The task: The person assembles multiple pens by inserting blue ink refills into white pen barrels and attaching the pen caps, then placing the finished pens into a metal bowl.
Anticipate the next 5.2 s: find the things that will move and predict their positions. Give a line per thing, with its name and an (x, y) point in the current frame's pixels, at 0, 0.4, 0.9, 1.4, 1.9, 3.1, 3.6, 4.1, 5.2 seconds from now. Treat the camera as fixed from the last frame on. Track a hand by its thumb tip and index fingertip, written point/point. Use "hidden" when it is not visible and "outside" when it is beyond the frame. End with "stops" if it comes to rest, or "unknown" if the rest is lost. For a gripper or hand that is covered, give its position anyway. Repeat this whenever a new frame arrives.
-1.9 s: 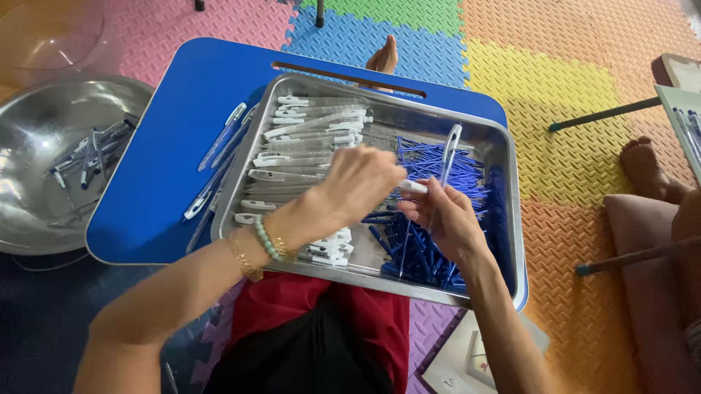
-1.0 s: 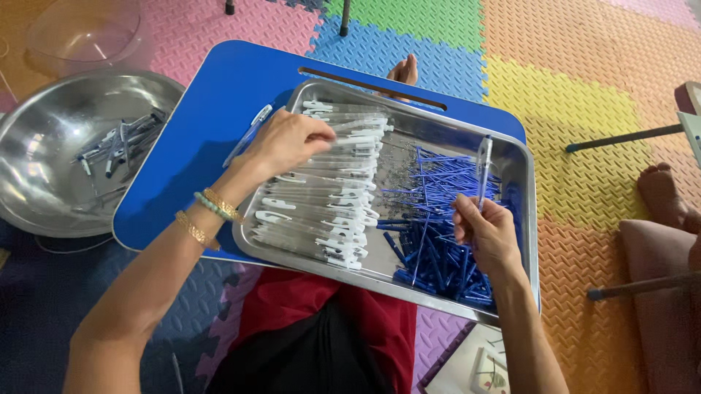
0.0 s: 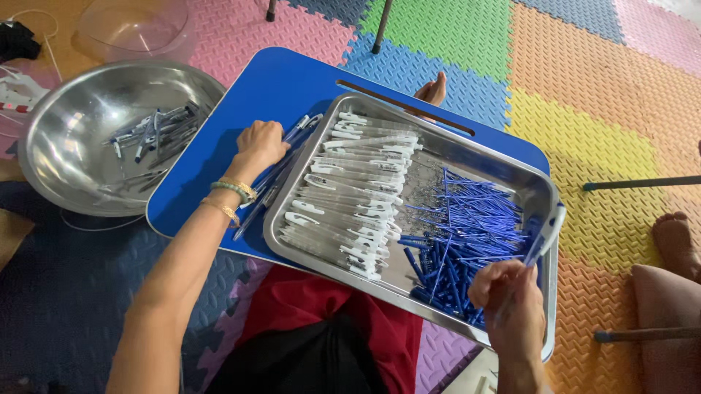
white and clear pen with blue refill: (537, 252) (530, 314) (490, 303) (489, 307) (482, 326) (492, 260) (606, 228) (623, 250) (483, 202)
white and clear pen barrel: (287, 136) (331, 217) (394, 291) (396, 293) (399, 301) (403, 315) (381, 322) (363, 299) (465, 181)
thin blue ink refill: hidden hidden hidden hidden hidden hidden (471, 270) hidden (407, 285)
dark blue pen plunger: hidden hidden hidden hidden hidden hidden (534, 248) (547, 265) hidden
left hand: (287, 145)/(275, 148) (331, 233)/(345, 203) (394, 279)/(415, 264) (399, 288)/(417, 274) (405, 297)/(421, 277) (412, 309)/(438, 288) (392, 321)/(421, 296) (372, 303)/(396, 282) (465, 213)/(463, 214)
right hand: (530, 265)/(492, 279) (499, 300)/(473, 305) (443, 285)/(442, 282) (436, 286)/(439, 283) (427, 294)/(436, 293) (450, 265)/(438, 257) (566, 234)/(549, 244) (589, 251)/(570, 261) (475, 209)/(467, 228)

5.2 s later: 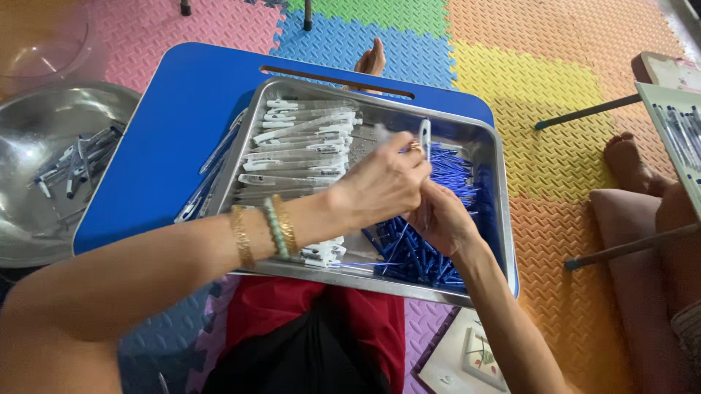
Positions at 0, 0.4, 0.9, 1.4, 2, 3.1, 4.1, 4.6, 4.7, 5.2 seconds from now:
white and clear pen with blue refill: (425, 164) (406, 149) (352, 265) (403, 224) (424, 171) (510, 253) (437, 241) (428, 265) (430, 266) (437, 274)
white and clear pen barrel: (392, 148) (312, 135) (311, 118) (288, 140) (306, 128) hidden hidden hidden hidden hidden
white and clear pen barrel: (200, 193) hidden hidden hidden hidden (186, 187) (344, 276) (349, 272) stops
left hand: (405, 181)/(404, 181) (305, 147)/(315, 141) (315, 126)/(321, 112) (276, 138)/(267, 128) (282, 125)/(289, 124) (184, 191)/(189, 171) (348, 278)/(361, 265) (350, 273)/(366, 253) (351, 274)/(367, 253) (356, 277)/(369, 249)
right hand: (420, 172)/(415, 194) (393, 170)/(390, 167) (364, 271)/(361, 273) (408, 245)/(406, 242) (445, 177)/(440, 180) (474, 244)/(451, 257) (409, 238)/(385, 250) (369, 259)/(371, 256) stops

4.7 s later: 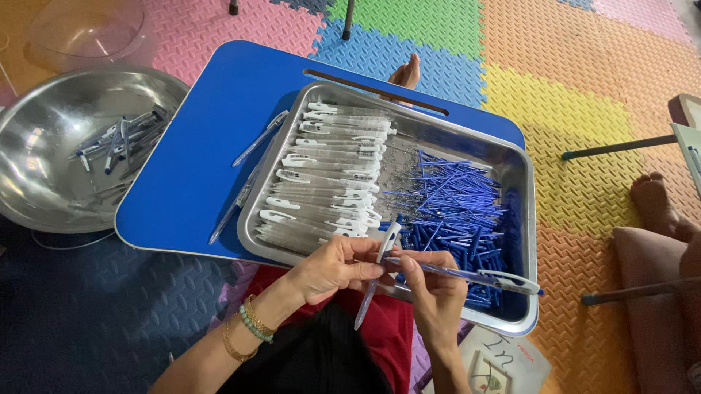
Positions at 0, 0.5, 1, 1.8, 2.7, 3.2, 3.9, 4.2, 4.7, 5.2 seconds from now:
white and clear pen with blue refill: (463, 275) (468, 284) (507, 234) (521, 201) (535, 180) (523, 180) (437, 199) (458, 187) (417, 154) (509, 164)
white and clear pen barrel: (377, 274) (377, 277) (381, 293) (362, 331) (355, 319) (356, 311) (372, 190) (337, 128) (330, 132) hidden
thin blue ink refill: hidden hidden hidden (416, 275) (459, 221) hidden hidden hidden hidden hidden
left hand: (383, 274)/(398, 256) (388, 277)/(401, 252) (394, 290)/(416, 270) (377, 328)/(413, 276) (374, 311)/(405, 264) (376, 303)/(403, 255) (385, 203)/(391, 212) (332, 137)/(344, 117) (330, 128)/(304, 95) (289, 109)/(291, 85)
right hand: (405, 260)/(407, 258) (404, 261)/(408, 261) (453, 236)/(432, 232) (494, 222)/(478, 236) (503, 199)/(491, 212) (505, 197)/(510, 182) (420, 229)/(412, 221) (444, 209)/(437, 210) (408, 178)/(403, 173) (475, 186)/(463, 195)

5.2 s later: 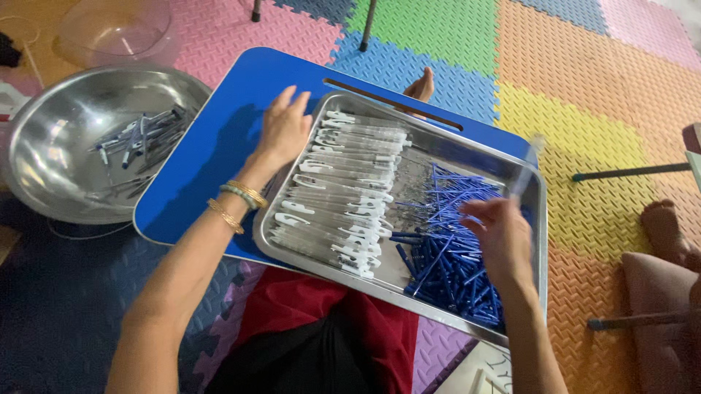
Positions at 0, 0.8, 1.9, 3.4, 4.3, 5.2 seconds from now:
white and clear pen with blue refill: (522, 181) (517, 257) (467, 248) (520, 188) (442, 226) (513, 228)
white and clear pen barrel: (284, 145) (275, 149) (379, 249) (382, 312) (409, 242) (378, 190)
dark blue pen plunger: hidden hidden (400, 198) (455, 221) hidden hidden
left hand: (307, 114)/(310, 91) (286, 166)/(291, 152) (381, 253)/(397, 220) (384, 316)/(419, 259) (407, 239)/(404, 241) (364, 196)/(376, 192)
right hand: (488, 200)/(475, 209) (462, 245)/(446, 250) (405, 235)/(411, 231) (480, 199)/(467, 212) (435, 234)/(411, 233) (491, 249)/(485, 248)

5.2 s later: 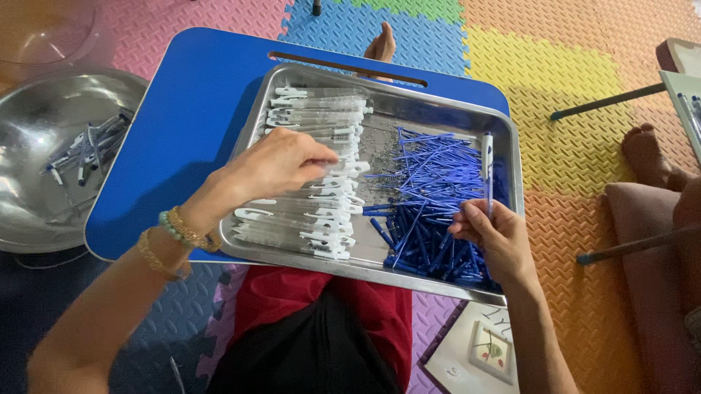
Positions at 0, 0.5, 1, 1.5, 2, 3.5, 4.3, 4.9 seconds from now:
white and clear pen with blue refill: (489, 181) (477, 185) (477, 188) (483, 191) (487, 194) (405, 226) (434, 166) (486, 174)
white and clear pen barrel: (329, 166) (289, 102) (301, 113) (409, 120) (375, 109) (303, 135) (280, 140) (280, 140)
white and clear pen barrel: (201, 218) (201, 218) (201, 218) (201, 218) (201, 218) (201, 218) (201, 218) (189, 209)
left hand: (325, 173)/(338, 167) (303, 105)/(275, 72) (278, 88)/(265, 72) (416, 128)/(425, 122) (389, 138)/(389, 147) (296, 144)/(292, 128) (213, 187)/(208, 168) (210, 195)/(203, 182)
right hand: (469, 206)/(463, 205) (460, 211)/(454, 215) (459, 212)/(453, 211) (464, 214)/(459, 214) (469, 217)/(464, 217) (419, 231)/(410, 222) (441, 183)/(447, 167) (459, 190)/(443, 205)

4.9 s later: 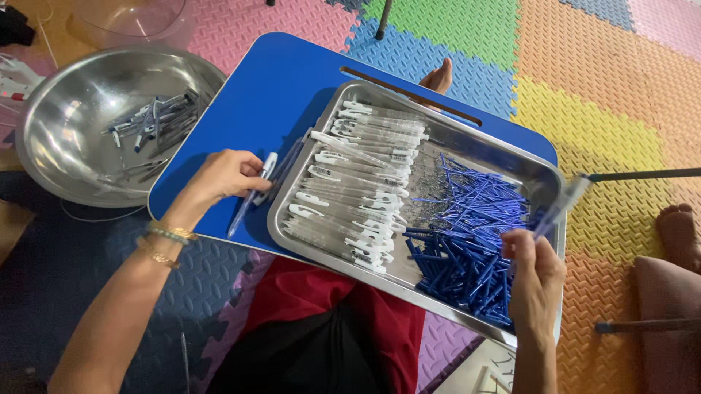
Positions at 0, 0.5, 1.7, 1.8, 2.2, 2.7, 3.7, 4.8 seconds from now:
white and clear pen with blue refill: (548, 222) (502, 277) (443, 345) (528, 310) (484, 219) (568, 222) (543, 217) (565, 212)
white and clear pen barrel: (252, 196) (352, 251) (386, 279) (386, 286) (391, 314) (382, 333) (373, 320) (417, 191)
thin blue ink refill: hidden hidden hidden hidden hidden (438, 270) (469, 248) hidden
dark blue pen plunger: hidden (372, 192) (415, 222) (421, 228) (442, 258) (505, 244) hidden hidden
left hand: (271, 187)/(266, 173) (356, 246)/(376, 224) (396, 273)/(412, 256) (397, 281)/(415, 253) (405, 315)/(430, 267) (396, 325)/(432, 276) (393, 309)/(426, 269) (438, 174)/(435, 163)
right hand: (518, 232)/(496, 243) (432, 266)/(442, 262) (405, 282)/(400, 260) (452, 275)/(438, 265) (455, 237)/(434, 251) (537, 229)/(522, 234) (515, 231)/(503, 233) (553, 226)/(544, 215)

